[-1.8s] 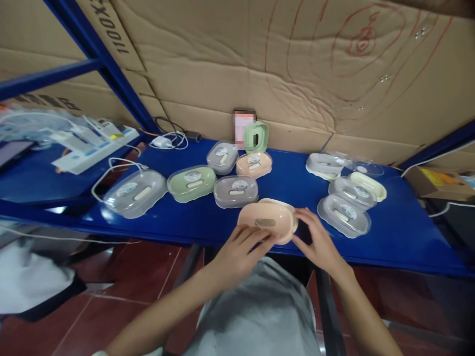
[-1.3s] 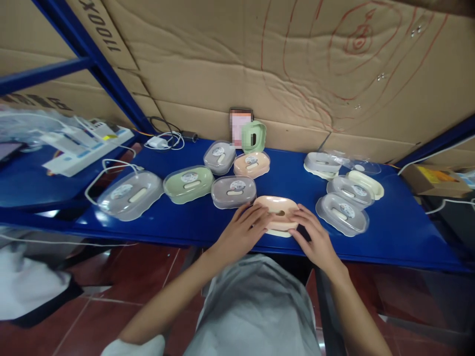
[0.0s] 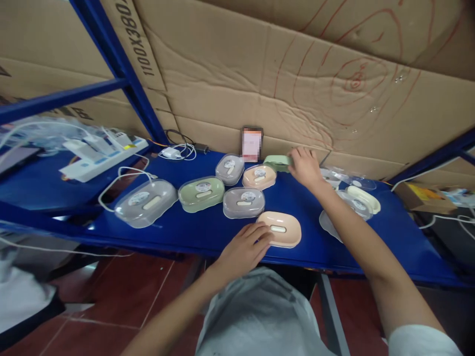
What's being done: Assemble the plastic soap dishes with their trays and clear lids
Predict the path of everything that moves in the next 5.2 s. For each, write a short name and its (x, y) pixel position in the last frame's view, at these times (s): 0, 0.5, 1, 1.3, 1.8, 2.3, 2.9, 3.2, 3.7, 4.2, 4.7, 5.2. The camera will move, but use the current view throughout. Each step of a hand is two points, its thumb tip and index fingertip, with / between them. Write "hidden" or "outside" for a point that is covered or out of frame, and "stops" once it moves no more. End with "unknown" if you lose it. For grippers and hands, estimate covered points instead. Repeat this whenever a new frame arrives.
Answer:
peach slotted soap tray: (279, 229) (279, 229) (279, 229) (279, 229) (279, 231) (277, 230) (277, 231) (277, 230) (277, 228) (288, 209) (283, 196) (287, 189)
clear lid with sticker: (333, 174) (335, 174) (336, 175) (336, 170) (283, 225) (280, 227) (279, 227) (279, 226) (278, 224) (289, 206) (284, 192) (288, 185)
green slotted soap tray: (278, 162) (296, 180) (296, 180) (296, 180) (296, 180) (296, 180) (296, 180) (296, 180) (296, 180) (296, 180) (296, 180) (314, 168)
left hand: (269, 246)/(276, 239) (269, 245)/(275, 240) (268, 245)/(276, 239) (269, 246)/(275, 239) (267, 245)/(272, 227) (266, 243)/(267, 230) (267, 243)/(268, 232) (267, 245)/(270, 226) (268, 242)/(266, 224) (262, 233)/(263, 217) (250, 218)/(250, 203) (293, 222)/(292, 202)
right hand: (288, 164)/(288, 157) (320, 180)/(319, 169) (335, 180)/(335, 169) (335, 174)/(335, 166) (292, 245)/(294, 226) (289, 249)/(290, 233) (289, 248)/(296, 224) (287, 247)/(295, 220) (290, 247)/(293, 219) (297, 223)/(303, 201) (312, 186)/(307, 177) (320, 183)/(317, 176)

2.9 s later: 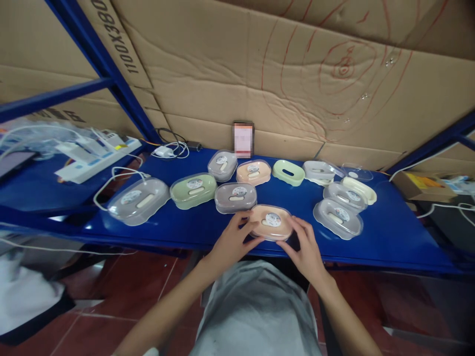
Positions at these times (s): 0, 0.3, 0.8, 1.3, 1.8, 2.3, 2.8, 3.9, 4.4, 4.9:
peach slotted soap tray: (270, 224) (270, 224) (270, 222) (281, 203) (278, 190) (280, 183) (285, 173) stops
clear lid with sticker: (271, 221) (271, 220) (271, 218) (282, 199) (278, 186) (281, 179) (286, 170) stops
green slotted soap tray: (288, 173) (288, 173) (288, 173) (288, 173) (288, 173) (306, 161) (274, 212) (265, 197) (273, 214) (268, 221)
cream soap dish base: (318, 181) (318, 181) (318, 181) (318, 181) (318, 181) (318, 181) (318, 181) (300, 195) (272, 233) (269, 236)
left hand: (260, 237)/(260, 226) (260, 239)/(261, 220) (260, 235)/(258, 218) (254, 227)/(255, 212) (241, 213)/(241, 198) (286, 215)/(285, 195) (264, 229)/(272, 216) (252, 220)/(256, 214) (258, 229)/(265, 223) (257, 237)/(260, 231)
right hand: (281, 241)/(287, 217) (279, 240)/(287, 213) (282, 239)/(285, 212) (290, 217)/(295, 194) (306, 178)/(300, 170) (312, 176)/(310, 169) (289, 230)/(279, 221) (308, 208)/(306, 206) (292, 235)/(294, 220) (284, 241)/(276, 229)

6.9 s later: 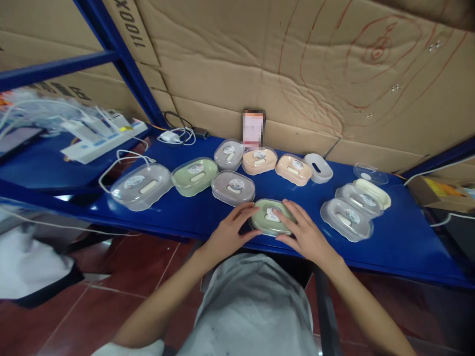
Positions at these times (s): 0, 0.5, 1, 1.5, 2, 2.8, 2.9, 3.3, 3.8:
green slotted soap tray: (272, 219) (282, 185) stops
clear lid with sticker: (272, 215) (283, 180) stops
gray slotted soap tray: (318, 168) (318, 168) (325, 162) (274, 220) (272, 221) (273, 213) (272, 214) (285, 217) (285, 223)
cream soap dish base: (373, 192) (373, 192) (373, 192) (373, 192) (375, 192) (285, 228) (285, 229) (285, 237) hidden
left hand: (260, 230)/(261, 209) (256, 226)/(260, 217) (256, 227)/(260, 220) (262, 240)/(269, 227) (260, 235)/(268, 227) (257, 232)/(264, 221) (258, 232)/(266, 223) (271, 235)/(279, 230) (271, 236)/(277, 233)
right hand: (277, 236)/(274, 210) (305, 190)/(307, 168) (326, 171)/(329, 170) (293, 239)/(281, 227) (386, 207)/(379, 207) (298, 245)/(290, 236) (298, 245)/(292, 235) (293, 242)/(291, 224) (292, 243)/(285, 230)

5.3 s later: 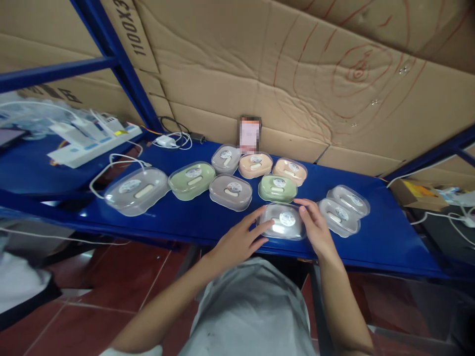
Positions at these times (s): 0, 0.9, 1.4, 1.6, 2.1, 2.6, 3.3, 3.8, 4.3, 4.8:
gray slotted soap tray: (279, 223) (277, 223) (274, 222) (273, 223) (277, 222) (300, 193) (306, 184) stops
clear lid with sticker: hidden (278, 218) (274, 219) (274, 219) (277, 217) (300, 188) (306, 180) stops
gray slotted soap tray: (230, 193) (230, 193) (230, 193) (230, 193) (230, 193) (230, 193) (269, 204) (272, 204) (275, 204) (276, 205)
clear lid with sticker: (232, 188) (232, 188) (232, 188) (232, 188) (232, 188) (232, 188) (270, 199) (273, 200) (276, 200) (277, 199)
gray soap dish with clear lid: (350, 201) (350, 201) (350, 201) (350, 201) (350, 201) (350, 201) (344, 198) (333, 183) (334, 180) (339, 177)
left hand: (265, 239)/(271, 224) (266, 235)/(268, 212) (265, 235)/(264, 210) (265, 236)/(263, 213) (264, 233)/(265, 212) (253, 223)/(259, 213) (271, 217)/(278, 204) (283, 209)/(277, 202) (276, 217)/(283, 201) (286, 208)/(288, 198)

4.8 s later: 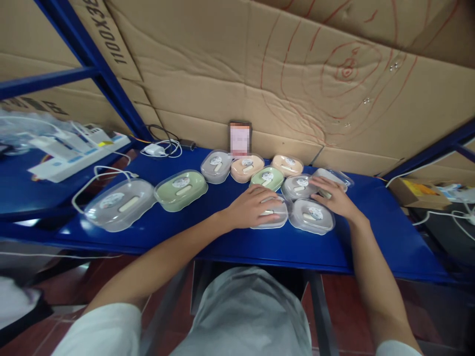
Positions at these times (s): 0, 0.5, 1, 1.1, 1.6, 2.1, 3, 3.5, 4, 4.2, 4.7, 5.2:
green slotted soap tray: (266, 180) (266, 180) (266, 180) (266, 180) (266, 180) (266, 180) (266, 180) (272, 187) (271, 186) (272, 186) (280, 187) (282, 185)
gray slotted soap tray: (300, 188) (300, 188) (300, 189) (299, 189) (301, 188) (327, 187) stops
clear lid with sticker: (301, 183) (301, 185) (302, 183) (301, 183) (301, 182) (308, 175) (308, 175) hidden hidden hidden hidden hidden
gray slotted soap tray: (269, 213) (268, 214) (271, 213) (272, 212) (282, 213) (280, 210) (307, 200) (302, 206) stops
clear lid with sticker: (269, 206) (270, 208) (273, 205) (274, 204) (281, 208) (282, 206) hidden hidden hidden hidden hidden hidden
gray slotted soap tray: (312, 218) (312, 218) (312, 218) (312, 218) (312, 218) (320, 222) (342, 224) (335, 196) (340, 196) (341, 196) (346, 195) (346, 195)
clear lid with sticker: (314, 213) (314, 213) (314, 213) (314, 213) (314, 213) (323, 215) (365, 215) stops
left hand: (278, 216)/(280, 204) (279, 235)/(272, 225) (274, 233)/(278, 225) (273, 232)/(277, 225) (280, 227)/(285, 224) (280, 236)/(283, 231) (300, 229)/(297, 225) (270, 189)/(269, 177) (276, 204)/(273, 194) (275, 202)/(273, 196) (277, 199)/(277, 196) (269, 188)/(275, 183)
right hand: (313, 194)/(309, 182) (311, 189)/(305, 187) (299, 196)/(294, 189) (297, 196)/(295, 188) (304, 190)/(297, 188) (320, 235)/(314, 215) (341, 237)/(337, 226) (326, 184)/(316, 175) (292, 163)/(292, 156) (296, 157)/(293, 154) (283, 175)/(281, 170) unknown

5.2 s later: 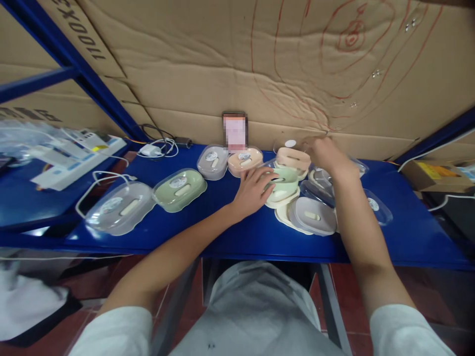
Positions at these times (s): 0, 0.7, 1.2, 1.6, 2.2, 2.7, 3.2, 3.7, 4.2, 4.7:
peach slotted soap tray: (294, 159) (294, 159) (294, 159) (294, 159) (294, 159) (300, 169) (298, 168) stops
green slotted soap tray: (283, 178) (286, 178) (286, 180) (287, 182) (288, 184) (289, 190) (300, 189) (299, 188) (295, 188) (295, 188)
cream soap dish base: (287, 216) (287, 216) (287, 216) (287, 216) (287, 216) (285, 216) (304, 213) (303, 210) (292, 208) (292, 208)
cream soap dish base: (374, 236) (374, 236) (374, 236) (374, 236) (374, 236) (374, 236) (369, 221) (370, 210) (371, 216) (371, 216)
peach slotted soap tray: (245, 162) (255, 171) (255, 173) (252, 178) (289, 159) (294, 157) stops
clear lid with sticker: (245, 157) (251, 157) (253, 152) (251, 154) (261, 160) stops
green soap tray on base: (180, 190) (180, 190) (180, 190) (180, 190) (180, 190) (180, 190) (180, 190) (180, 190) (197, 201) (222, 222)
clear lid with sticker: (180, 183) (180, 183) (180, 183) (180, 183) (180, 183) (180, 183) (180, 183) (180, 183) (195, 194) (211, 201)
left hand: (270, 182)/(276, 177) (251, 164)/(248, 157) (246, 158)/(246, 151) (245, 157)/(245, 151) (258, 176)/(259, 162) (283, 222)/(292, 188) (309, 222)/(317, 195) (296, 223)/(307, 202) (202, 206)/(199, 191) (216, 204)/(216, 193)

